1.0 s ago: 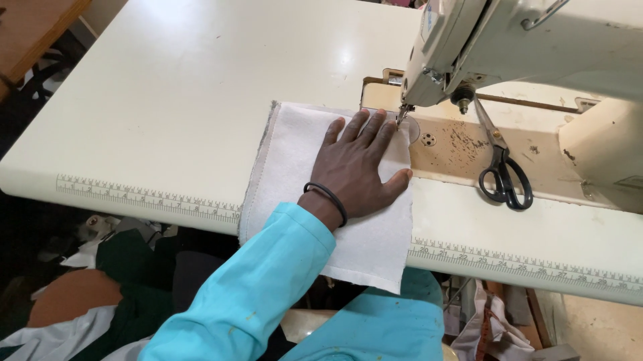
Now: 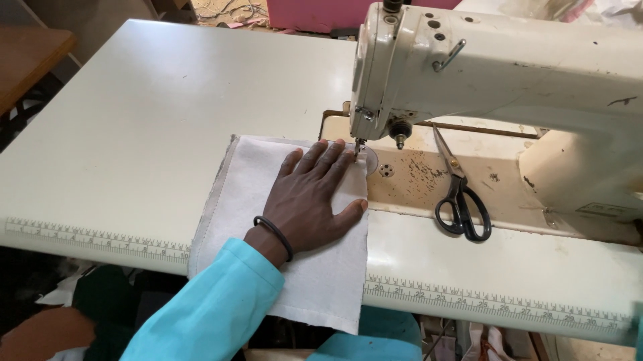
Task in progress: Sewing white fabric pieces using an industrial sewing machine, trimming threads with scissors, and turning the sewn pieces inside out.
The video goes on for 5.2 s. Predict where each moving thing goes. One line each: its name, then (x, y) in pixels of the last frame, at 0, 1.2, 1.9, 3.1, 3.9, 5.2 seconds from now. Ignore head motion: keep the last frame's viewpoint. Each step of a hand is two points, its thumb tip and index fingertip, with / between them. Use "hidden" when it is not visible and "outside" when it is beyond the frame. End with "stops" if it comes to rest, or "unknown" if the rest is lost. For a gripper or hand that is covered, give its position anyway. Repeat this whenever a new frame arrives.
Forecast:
right hand: (611, 246)/(598, 245) (366, 149)/(369, 143) (368, 154)/(369, 151) (365, 151)/(373, 150) (365, 150)/(377, 150) (377, 178)/(368, 162)

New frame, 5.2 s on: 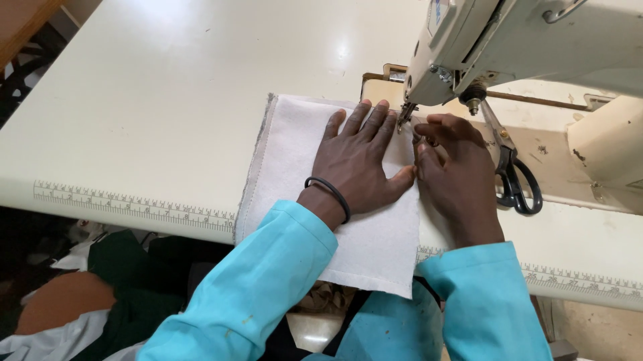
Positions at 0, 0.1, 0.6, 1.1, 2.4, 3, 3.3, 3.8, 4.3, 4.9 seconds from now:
white fabric piece with grey backing: (332, 191) (332, 190) (332, 185) (331, 180) (333, 176) (335, 170) (333, 161) (335, 150) (336, 142) (334, 135)
left hand: (414, 167)/(393, 111) (414, 167)/(393, 111) (413, 160)/(394, 106) (413, 158)/(391, 103) (399, 108)/(387, 103) (398, 97)/(390, 94) (396, 93)/(388, 89) (396, 82)/(390, 79) (406, 90)/(393, 69) (394, 97)/(381, 80)
right hand: (427, 148)/(416, 131) (431, 153)/(418, 135) (430, 156)/(413, 142) (388, 223)/(418, 161) (423, 272)/(384, 230) (414, 251)/(384, 220) (411, 241)/(379, 212) (407, 233)/(380, 199) (407, 221)/(381, 188) (413, 207)/(383, 176)

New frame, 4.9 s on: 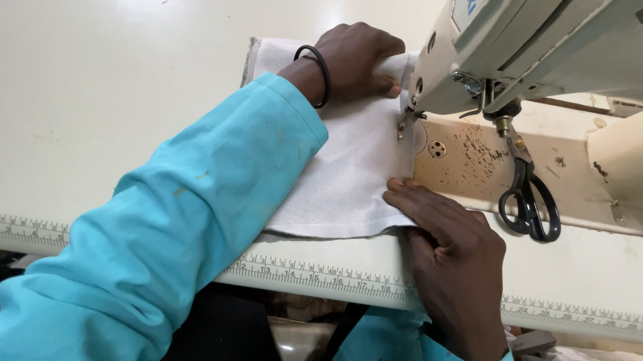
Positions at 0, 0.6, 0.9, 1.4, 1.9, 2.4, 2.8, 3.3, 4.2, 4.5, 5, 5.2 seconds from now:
white fabric piece with grey backing: (325, 138) (328, 118) (331, 114) (331, 106) (334, 107) (335, 106) (327, 108) (333, 104) stops
left hand: (396, 91)/(381, 70) (407, 81)/(388, 59) (411, 72)/(404, 34) (412, 105)/(406, 61) (416, 83)/(416, 69) (404, 82)/(417, 50) (378, 202)/(385, 166) (388, 201)/(396, 178) (384, 199)/(391, 183) stops
right hand: (418, 232)/(384, 196) (412, 220)/(384, 188) (403, 211)/(384, 186) (402, 199)/(387, 180) (403, 193)/(390, 175) (402, 185)/(396, 171) (401, 181)/(396, 169) (404, 186)/(401, 179) (407, 196)/(398, 180) stops

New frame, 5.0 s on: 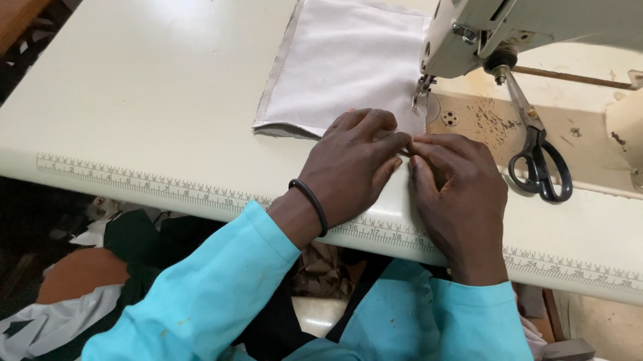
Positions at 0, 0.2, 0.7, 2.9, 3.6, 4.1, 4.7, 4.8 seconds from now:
white fabric piece with grey backing: (349, 73) (350, 72) (349, 72) (346, 68) (345, 58) (345, 51) (344, 45) (344, 44)
left hand: (397, 161)/(403, 147) (397, 161)/(405, 146) (399, 160)/(407, 143) (402, 165)/(412, 136) (405, 171)/(414, 126) (405, 171)/(404, 117) (407, 173)/(406, 108) (407, 174)/(406, 107)
right hand: (420, 160)/(412, 144) (420, 160)/(413, 144) (440, 139)/(434, 130) unknown

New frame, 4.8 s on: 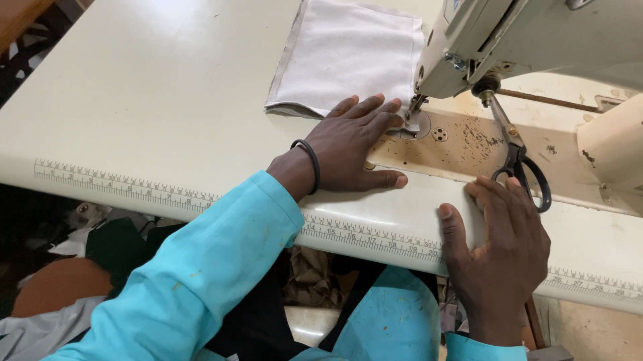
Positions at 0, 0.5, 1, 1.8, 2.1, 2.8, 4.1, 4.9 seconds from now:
white fabric piece with grey backing: (349, 62) (347, 61) (344, 56) (320, 60) (314, 74) (314, 70) (314, 69) (320, 73)
left hand: (407, 184)/(405, 121) (411, 180)/(406, 109) (415, 165)/(410, 103) (397, 141)/(371, 108) (396, 127)/(381, 105) (396, 114)/(391, 111) (401, 107)/(400, 107) (404, 110)/(403, 106)
right hand: (449, 205)/(471, 191) (448, 205)/(472, 190) (449, 205)/(471, 191) (445, 204)/(472, 193) (453, 205)/(474, 187) (462, 203)/(485, 185) (484, 199)/(504, 188) (490, 202)/(502, 194)

